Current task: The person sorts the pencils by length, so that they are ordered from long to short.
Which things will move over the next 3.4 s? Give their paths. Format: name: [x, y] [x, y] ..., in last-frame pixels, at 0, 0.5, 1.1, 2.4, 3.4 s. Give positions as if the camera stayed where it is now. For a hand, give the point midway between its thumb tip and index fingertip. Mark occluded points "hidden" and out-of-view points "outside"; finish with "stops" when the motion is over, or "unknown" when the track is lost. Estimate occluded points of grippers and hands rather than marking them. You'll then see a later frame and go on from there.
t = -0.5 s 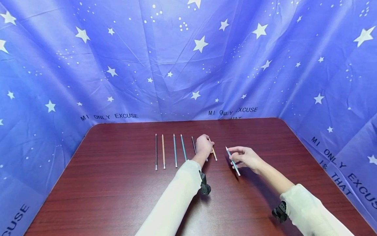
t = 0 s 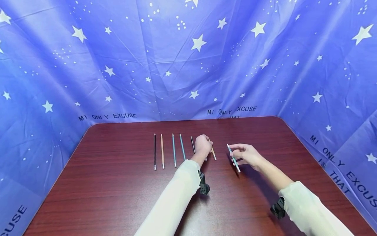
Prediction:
light blue pencil: [233, 158] [234, 153] [227, 148] [220, 147] [219, 147]
right hand: [233, 152] [235, 146] [228, 142] [221, 142] [220, 143]

